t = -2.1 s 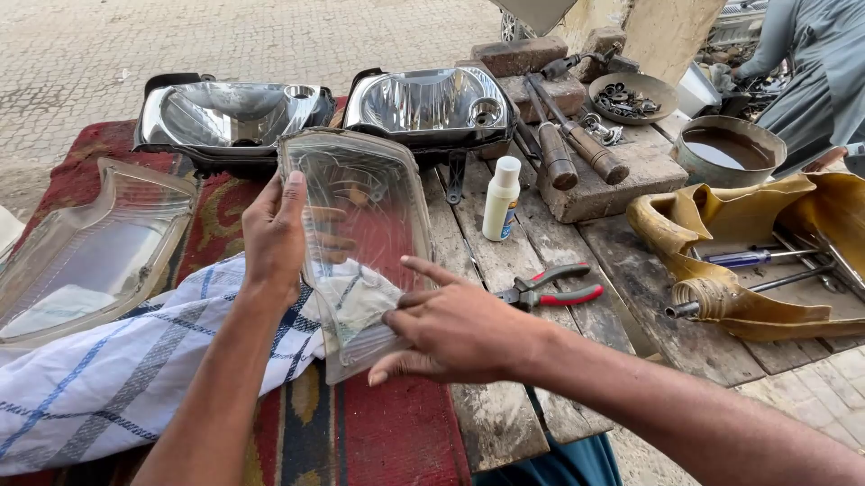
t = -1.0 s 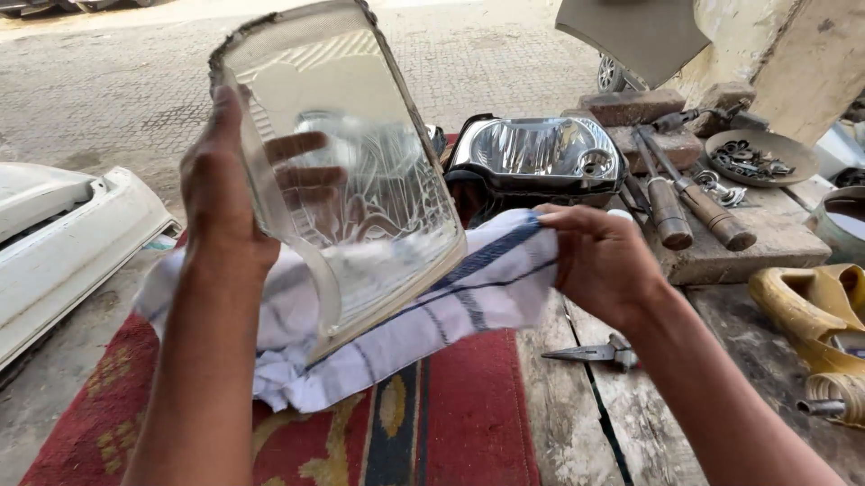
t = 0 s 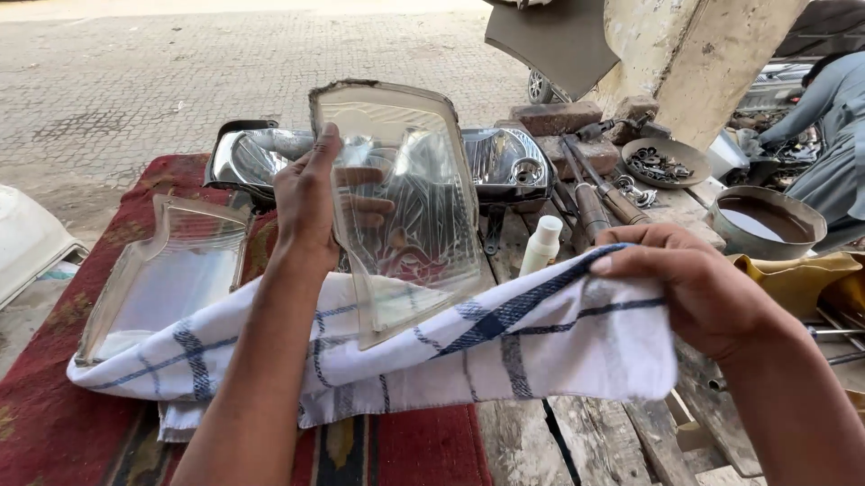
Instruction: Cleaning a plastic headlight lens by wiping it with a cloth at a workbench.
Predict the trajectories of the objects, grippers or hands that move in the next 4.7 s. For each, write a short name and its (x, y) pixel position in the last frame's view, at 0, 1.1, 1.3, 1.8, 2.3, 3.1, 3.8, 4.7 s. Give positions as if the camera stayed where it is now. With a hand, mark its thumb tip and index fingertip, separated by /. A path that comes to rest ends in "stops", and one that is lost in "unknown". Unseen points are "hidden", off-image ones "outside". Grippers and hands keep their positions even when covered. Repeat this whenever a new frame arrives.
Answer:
clear plastic headlight lens: (399, 205) (395, 194) (379, 195) (368, 206) (360, 206) (359, 209) (377, 201) (406, 219)
white cloth with blue checks: (432, 344) (408, 297) (409, 303) (446, 304) (465, 310) (415, 345) (368, 326) (377, 320)
left hand: (339, 130)/(344, 140) (330, 121)/(329, 169) (313, 113)/(329, 131) (314, 119)/(288, 91) (323, 139)/(311, 87) (312, 153)/(312, 119) (322, 142)/(309, 93) (371, 156)/(343, 118)
right hand: (598, 273)/(600, 276) (536, 204)/(550, 153) (545, 198)/(544, 167) (506, 214)/(495, 191) (505, 214)/(496, 192) (570, 282)/(589, 287) (520, 281)/(478, 257) (500, 202)/(519, 203)

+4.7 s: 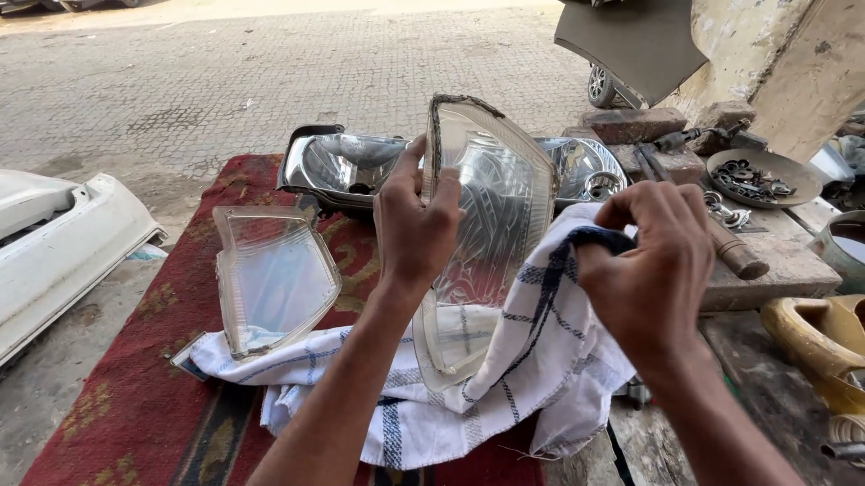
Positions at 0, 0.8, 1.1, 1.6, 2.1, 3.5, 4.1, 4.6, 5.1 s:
clear plastic headlight lens: (480, 236) (484, 221) (479, 231) (484, 240) (479, 228) (507, 256) (475, 243) (500, 258) (510, 256)
white cloth with blue checks: (473, 364) (449, 360) (442, 368) (448, 355) (445, 363) (457, 364) (444, 377) (452, 371) (466, 371)
left hand: (450, 172)/(421, 131) (446, 191)/(452, 144) (451, 181)/(427, 128) (485, 159)/(451, 120) (491, 157)/(459, 118) (479, 158)/(445, 123) (479, 155)/(446, 120) (480, 169)/(461, 141) (500, 170)/(474, 133)
right hand: (583, 224)/(608, 228) (466, 284)/(448, 230) (448, 280)/(437, 226) (492, 234)/(510, 181) (488, 238)/(509, 184) (481, 209)/(493, 136) (486, 272)/(519, 206) (473, 240)/(495, 158) (472, 208)/(493, 144)

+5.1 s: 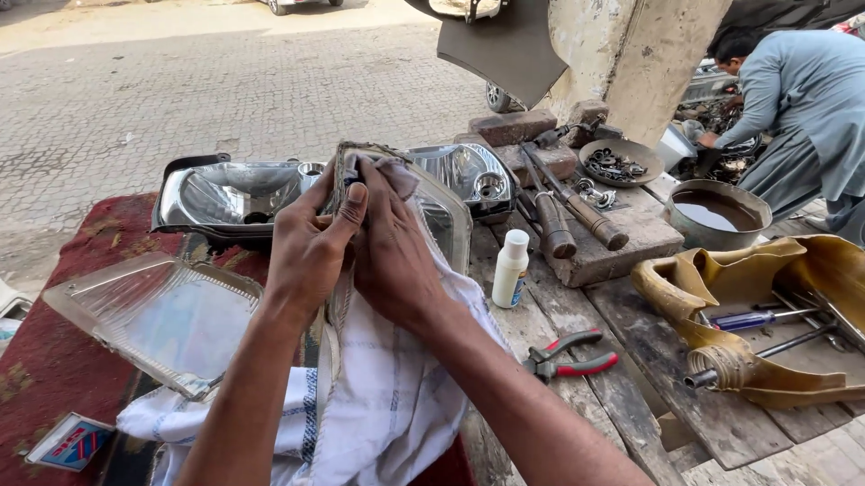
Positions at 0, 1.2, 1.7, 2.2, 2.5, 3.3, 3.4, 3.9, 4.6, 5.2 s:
clear plastic headlight lens: (399, 263) (396, 264) (381, 254) (380, 252) (384, 259) (364, 253) (364, 252) (360, 246) (377, 253) (405, 267)
white cloth with blue checks: (372, 385) (371, 386) (365, 396) (366, 395) (370, 406) (379, 397) (371, 393) (365, 408) (364, 411) (379, 400)
left hand: (370, 182)/(346, 148) (369, 189)/(344, 158) (351, 181)/(331, 156) (352, 182)/(327, 154) (340, 181)/(315, 150) (339, 178)/(299, 141) (339, 178)/(301, 140) (343, 177)/(305, 141) (333, 181)/(295, 143) (358, 185)/(328, 154)
right hand: (355, 222)/(364, 157) (357, 222)/(360, 156) (346, 288)/(336, 227) (385, 250)/(403, 185) (354, 263)/(347, 201) (386, 276)/(405, 202) (374, 259)/(407, 184) (388, 288)/(387, 219) (379, 309)/(363, 229) (361, 263)/(359, 182)

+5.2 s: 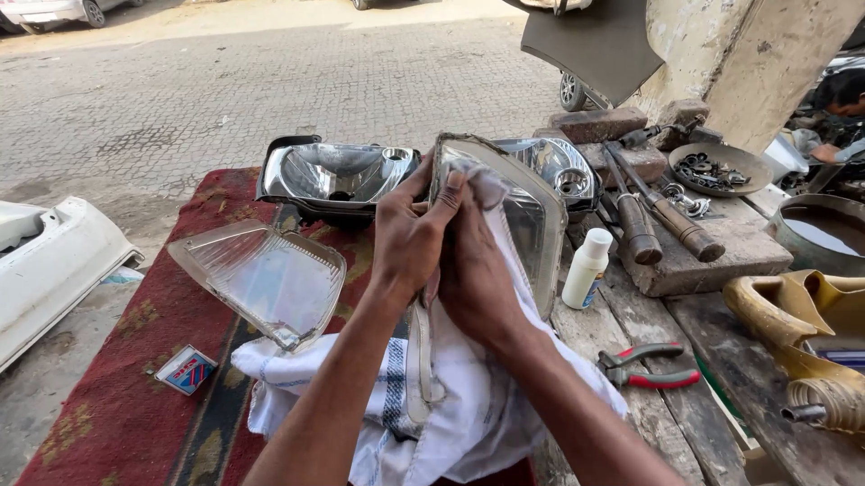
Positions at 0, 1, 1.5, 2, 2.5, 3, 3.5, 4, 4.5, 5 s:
clear plastic headlight lens: (489, 254) (466, 246) (469, 251) (473, 255) (449, 238) (420, 229) (422, 228) (419, 231) (358, 193) (422, 220)
white cloth with blue checks: (453, 378) (432, 373) (436, 374) (433, 372) (427, 399) (468, 381) (469, 377) (446, 388) (488, 378) (488, 377)
left hand: (456, 170)/(427, 139) (439, 166)/(415, 138) (458, 176)/(429, 146) (460, 175)/(433, 147) (434, 167)/(402, 132) (380, 144)/(347, 110) (383, 142)/(347, 108) (385, 148)/(348, 111) (302, 107)/(246, 76) (381, 140)/(340, 97)
right hand: (446, 246)/(454, 168) (433, 250)/(433, 180) (463, 244)/(484, 170) (454, 220)/(460, 149) (466, 317)/(478, 256) (569, 294)/(558, 240) (602, 289)/(566, 245) (496, 316)/(500, 325) (575, 313)/(557, 313) (617, 251)/(623, 256)

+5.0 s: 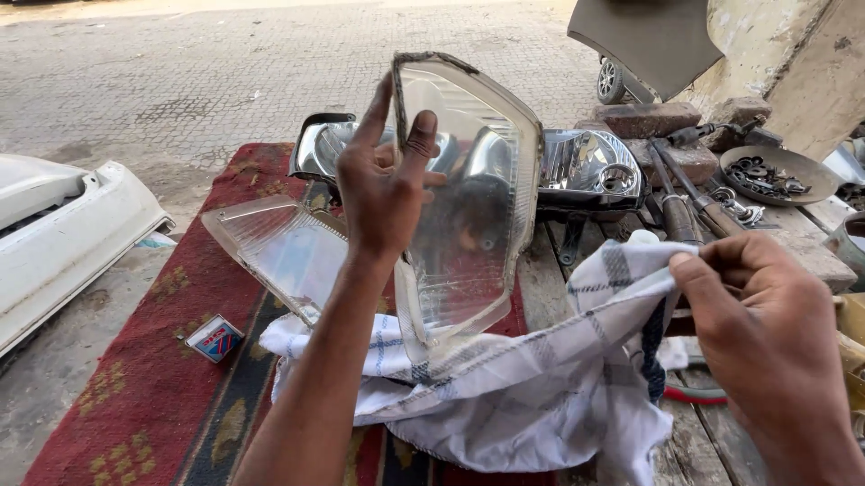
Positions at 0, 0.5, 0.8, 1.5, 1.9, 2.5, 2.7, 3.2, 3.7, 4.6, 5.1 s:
clear plastic headlight lens: (464, 209) (495, 200) (502, 208) (512, 217) (514, 226) (501, 214) (517, 224) (521, 230) (512, 225) (503, 219) (509, 229)
white cloth with blue checks: (520, 378) (455, 356) (450, 365) (453, 338) (450, 354) (446, 355) (457, 345) (455, 356) (456, 353) (458, 366) (470, 377)
left hand: (430, 123)/(389, 74) (462, 140)/(421, 91) (463, 141)/(428, 97) (485, 161)/(457, 126) (490, 167)/(465, 140) (485, 160)/(454, 129) (489, 163)/(460, 131) (493, 163)/(464, 133) (501, 165)/(470, 133) (489, 167)/(462, 137) (492, 167)/(463, 135)
right hand: (675, 259)/(680, 265) (494, 284)/(478, 261) (475, 322)/(448, 277) (483, 248)/(507, 161) (475, 255)/(488, 173) (468, 253)/(531, 188) (456, 212)/(500, 143) (466, 244)/(485, 172) (485, 245)/(527, 187) (473, 260)/(526, 209) (452, 279)/(470, 209)

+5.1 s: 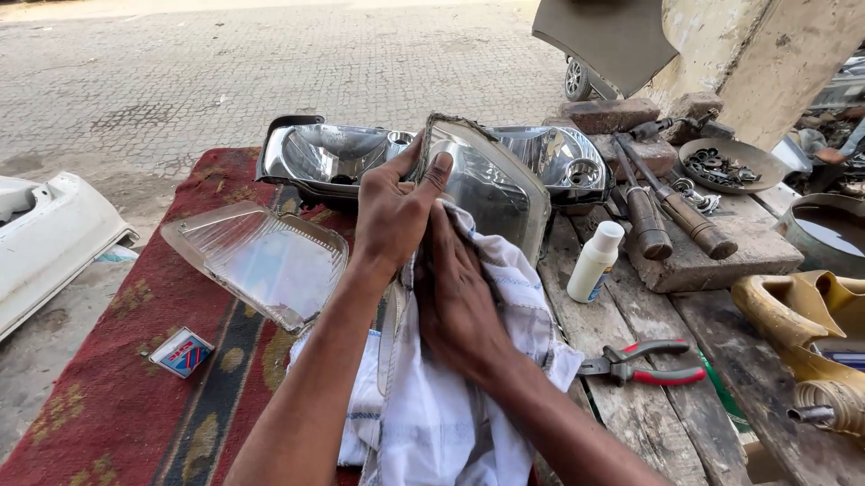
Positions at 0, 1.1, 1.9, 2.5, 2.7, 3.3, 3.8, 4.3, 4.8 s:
clear plastic headlight lens: (476, 223) (486, 223) (479, 215) (479, 209) (477, 213) (481, 215) (482, 213) (474, 211) (446, 210)
white cloth with blue checks: (443, 371) (445, 352) (439, 361) (448, 363) (446, 357) (449, 360) (450, 338) (443, 332) (453, 372)
left hand: (455, 161)/(426, 130) (471, 166)/(440, 129) (468, 163)/(434, 123) (453, 150)/(419, 115) (460, 152)/(423, 117) (457, 157)/(430, 125) (455, 156)/(426, 124) (444, 155)/(414, 122) (432, 132)/(393, 100)
right hand: (422, 275)/(436, 204) (456, 217)/(500, 161) (444, 229)/(506, 172) (443, 288)/(455, 195) (465, 250)/(485, 161) (465, 275)/(481, 188) (463, 226)/(477, 146) (435, 194)/(455, 129) (443, 317)/(478, 226)

